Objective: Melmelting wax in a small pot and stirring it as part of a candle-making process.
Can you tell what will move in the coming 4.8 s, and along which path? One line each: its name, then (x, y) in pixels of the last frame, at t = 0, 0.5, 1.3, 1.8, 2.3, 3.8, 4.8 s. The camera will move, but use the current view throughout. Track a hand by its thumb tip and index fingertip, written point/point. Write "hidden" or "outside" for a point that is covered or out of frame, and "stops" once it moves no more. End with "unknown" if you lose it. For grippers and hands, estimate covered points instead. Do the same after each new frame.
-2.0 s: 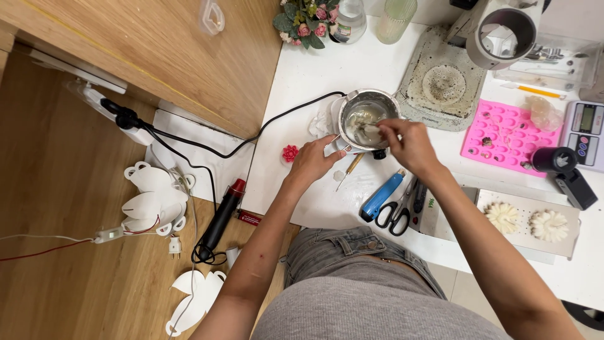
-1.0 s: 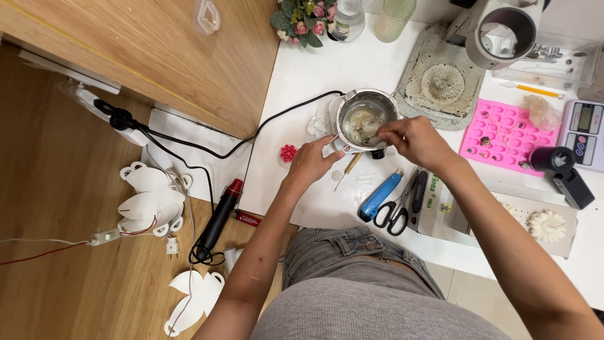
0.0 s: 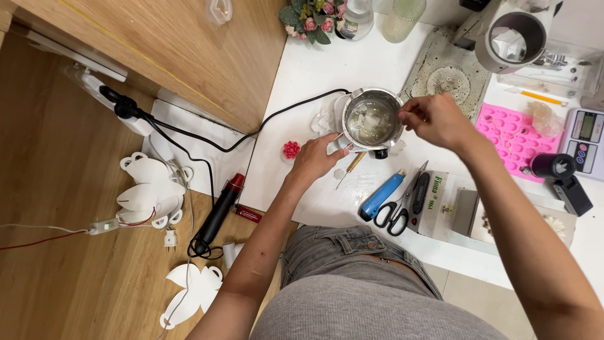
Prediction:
right hand: (403, 115)/(399, 112) (408, 100)/(405, 102) (406, 117)/(401, 118) (420, 111)/(412, 114) (400, 116)/(396, 115) stops

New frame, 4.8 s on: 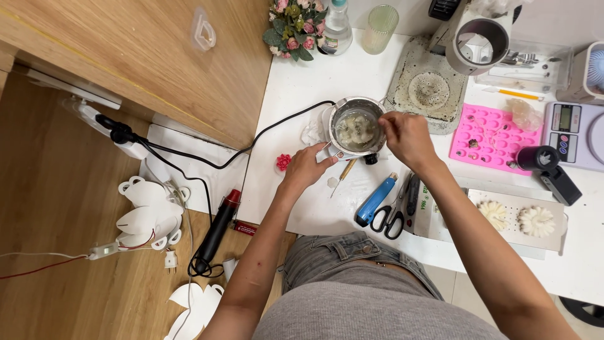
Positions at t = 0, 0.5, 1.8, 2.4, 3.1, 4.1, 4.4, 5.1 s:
right hand: (383, 118)/(382, 119) (377, 121)/(376, 120) (380, 116)/(377, 119) (375, 120)/(374, 120) (379, 112)/(374, 118) (372, 117)/(371, 115) (373, 119)/(371, 116) (377, 119)/(375, 118)

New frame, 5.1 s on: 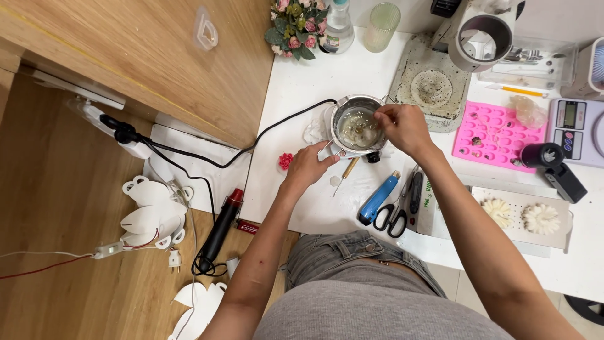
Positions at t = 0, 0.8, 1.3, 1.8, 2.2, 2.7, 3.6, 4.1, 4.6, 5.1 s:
metal tweezers: (570, 230) (570, 230) (570, 230) (570, 230) (570, 230) (570, 230) (570, 230) (546, 235) (464, 184) (365, 123)
left hand: (341, 160)/(330, 144) (340, 160)/(329, 145) (338, 160)/(327, 145) (339, 162)/(329, 148) (338, 161)/(320, 143) (325, 168)/(310, 147) (325, 174)/(325, 171) (330, 166)/(330, 162) (319, 162)/(317, 160) (288, 167)/(285, 164)
right hand: (378, 117)/(376, 116) (372, 112)/(372, 111) (377, 119)/(376, 116) (369, 123)/(366, 123) (372, 120)/(369, 122) (397, 130)/(426, 102) (424, 269)/(414, 266) (543, 239)/(553, 238) unknown

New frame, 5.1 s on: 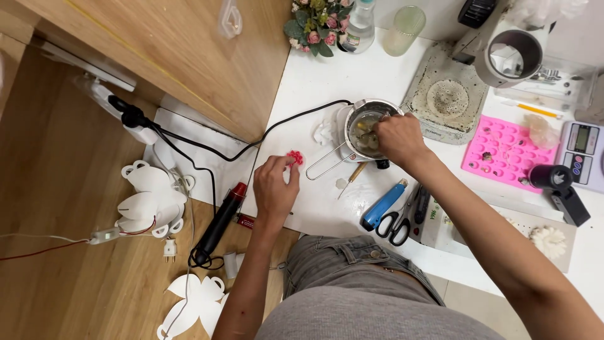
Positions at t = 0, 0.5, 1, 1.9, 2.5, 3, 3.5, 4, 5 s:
metal tweezers: (377, 127) (368, 130) (383, 130) (380, 133) (394, 124) (401, 133) (412, 128) (399, 133) (413, 137)
crumpled white tissue: (324, 131) (324, 131) (324, 131) (324, 131) (321, 134) (300, 132) (336, 135) (360, 121) (345, 119)
candle wick with metal tab: hidden hidden hidden hidden hidden hidden hidden (380, 127) (399, 123)
left hand: (296, 165)/(293, 163) (290, 168)/(287, 164) (289, 171)/(285, 167) (293, 172)/(288, 169) (324, 139)/(314, 126) (297, 135)/(292, 123) (335, 141)/(331, 130) (355, 148)/(359, 113) (355, 130)/(342, 109)
right hand: (381, 137)/(386, 139) (375, 137)/(376, 136) (390, 129)/(389, 126) (388, 134)/(384, 130) (403, 124)/(399, 121) (411, 136)/(409, 132) (418, 130)/(412, 129) (409, 140)/(401, 138) (415, 149)/(403, 148)

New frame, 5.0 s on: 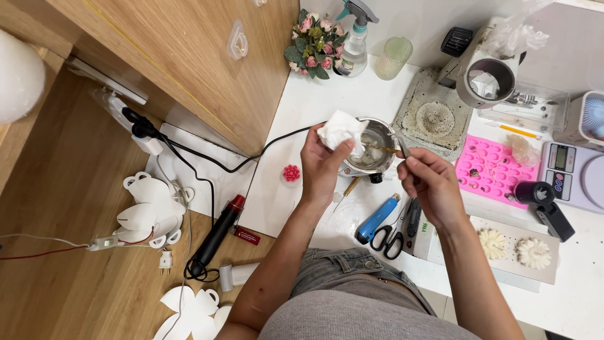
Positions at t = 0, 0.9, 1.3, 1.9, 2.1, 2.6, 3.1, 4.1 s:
metal tweezers: (404, 150) (380, 148) (407, 134) (424, 131) (411, 140) (412, 140) (429, 121) (425, 133)
crumpled white tissue: (342, 132) (350, 135) (370, 137) (368, 130) (387, 151) (386, 149) (395, 155) (391, 141)
candle wick with metal tab: (391, 137) (369, 132) (396, 122) (401, 127) (394, 130) (397, 128) (410, 119) (411, 134)
left hand: (351, 142)/(339, 123) (356, 140)/(350, 126) (375, 145)/(370, 127) (359, 141)/(360, 121) (376, 162)/(389, 138) (384, 153)/(393, 143) (393, 162)/(404, 154) (381, 146)/(396, 131)
right hand: (406, 162)/(394, 160) (381, 159)/(375, 157) (407, 146)/(400, 140) (435, 143)/(424, 140) (421, 152)/(410, 151) (415, 151)/(408, 148) (434, 133)/(427, 129) (434, 145)/(425, 142)

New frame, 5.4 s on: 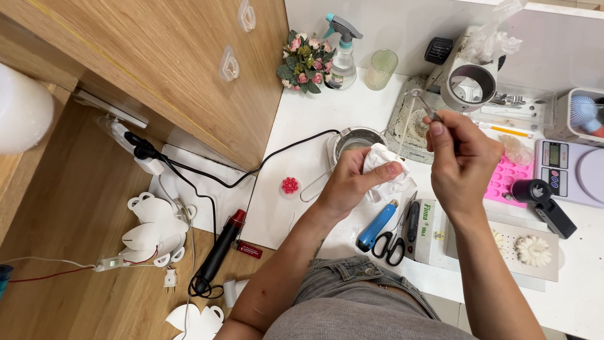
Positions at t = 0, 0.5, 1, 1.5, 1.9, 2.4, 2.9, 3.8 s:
metal tweezers: (429, 110) (441, 113) (416, 136) (389, 147) (386, 147) (405, 159) (394, 138) (409, 119)
crumpled white tissue: (388, 171) (360, 148) (374, 142) (380, 138) (378, 135) (364, 136) (381, 161) (393, 175)
candle wick with metal tab: (408, 121) (421, 128) (397, 151) (374, 158) (371, 158) (384, 165) (373, 132) (386, 127)
left hand: (397, 168)/(401, 167) (365, 144)/(371, 142) (370, 135)/(385, 116) (348, 125)/(376, 129) (350, 132)/(376, 120) (331, 121)/(360, 119) (363, 157)/(382, 144) (395, 163)/(400, 160)
right hand: (436, 122)/(429, 119) (449, 127)/(441, 123) (425, 146)/(416, 142) (398, 155)/(392, 149) (396, 156)/(390, 150) (416, 170)/(408, 161) (407, 146)/(399, 138) (419, 129)/(414, 127)

